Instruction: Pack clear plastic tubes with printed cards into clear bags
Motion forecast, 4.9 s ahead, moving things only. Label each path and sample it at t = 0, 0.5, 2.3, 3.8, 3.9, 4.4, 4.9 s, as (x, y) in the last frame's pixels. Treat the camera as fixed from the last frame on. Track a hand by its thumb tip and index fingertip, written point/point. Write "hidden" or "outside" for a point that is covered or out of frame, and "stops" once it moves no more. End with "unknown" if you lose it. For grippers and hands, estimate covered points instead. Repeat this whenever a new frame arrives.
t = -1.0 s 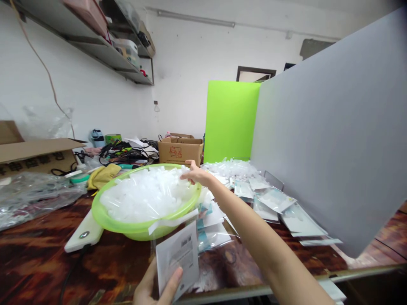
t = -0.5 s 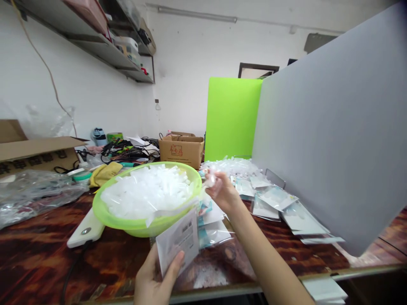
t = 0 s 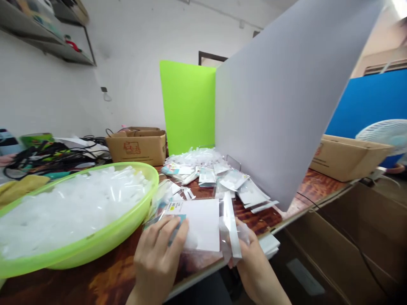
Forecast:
clear bag with printed card: (198, 225) (213, 230) (217, 255) (207, 257) (209, 261) (247, 254) (229, 178)
bunch of clear plastic tubes: (238, 230) (237, 241) hidden (199, 261) (200, 265) (241, 247) hidden
left hand: (174, 232)/(185, 224) (215, 240)/(220, 224) (202, 245)/(212, 231) (185, 253)/(196, 236) (184, 255)/(196, 240) (194, 258)/(192, 237) (180, 265)/(176, 238)
right hand: (224, 232)/(218, 230) (232, 233)/(236, 227) unknown

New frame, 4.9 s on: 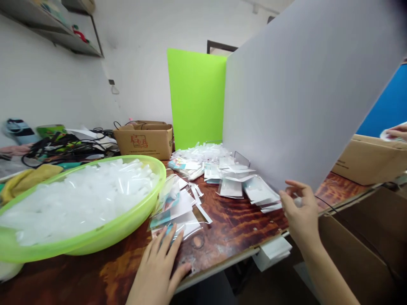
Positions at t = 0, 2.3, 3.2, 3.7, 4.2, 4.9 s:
clear bag with printed card: (178, 226) (142, 268) outside (129, 280) (189, 251) (233, 255)
bunch of clear plastic tubes: hidden (162, 276) outside (140, 299) (192, 265) (230, 268)
left hand: (187, 260)/(183, 234) (145, 285)/(157, 273) outside/(63, 304) outside/(129, 280) (176, 276)/(186, 254) (216, 267)/(222, 249)

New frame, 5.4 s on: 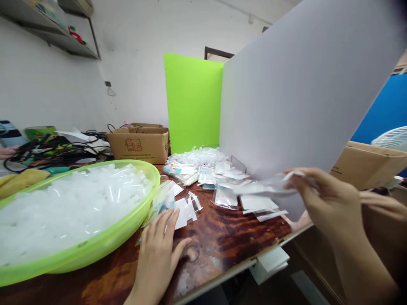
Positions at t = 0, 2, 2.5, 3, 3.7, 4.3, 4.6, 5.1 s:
clear bag with printed card: (173, 217) hidden hidden (143, 258) outside (166, 275) (166, 282) (170, 281)
bunch of clear plastic tubes: hidden hidden hidden hidden outside (175, 277) (183, 278) (180, 283)
clear plastic tube: hidden hidden hidden (190, 155) outside (238, 243) (212, 271) hidden
right hand: (289, 177)/(283, 176) (193, 167)/(195, 164) (192, 165)/(194, 163) (187, 158)/(188, 156) outside (258, 255)/(258, 249) (230, 271)/(229, 271) outside/(188, 279)

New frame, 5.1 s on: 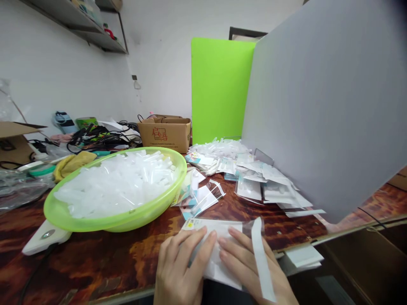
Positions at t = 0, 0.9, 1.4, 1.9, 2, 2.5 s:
clear bag with printed card: (219, 250) (310, 211) (334, 160) (258, 228) (255, 230) (242, 241)
bunch of clear plastic tubes: (216, 257) (307, 210) (280, 218) (252, 226) (250, 229) (248, 247)
left hand: (197, 258)/(213, 237) (200, 228)/(203, 217) (200, 224)/(199, 210) unknown
right hand: (234, 294)/(224, 255) (361, 214)/(354, 210) (370, 175)/(381, 174) (306, 252)/(290, 251) (301, 265)/(282, 258) (261, 252)/(256, 220)

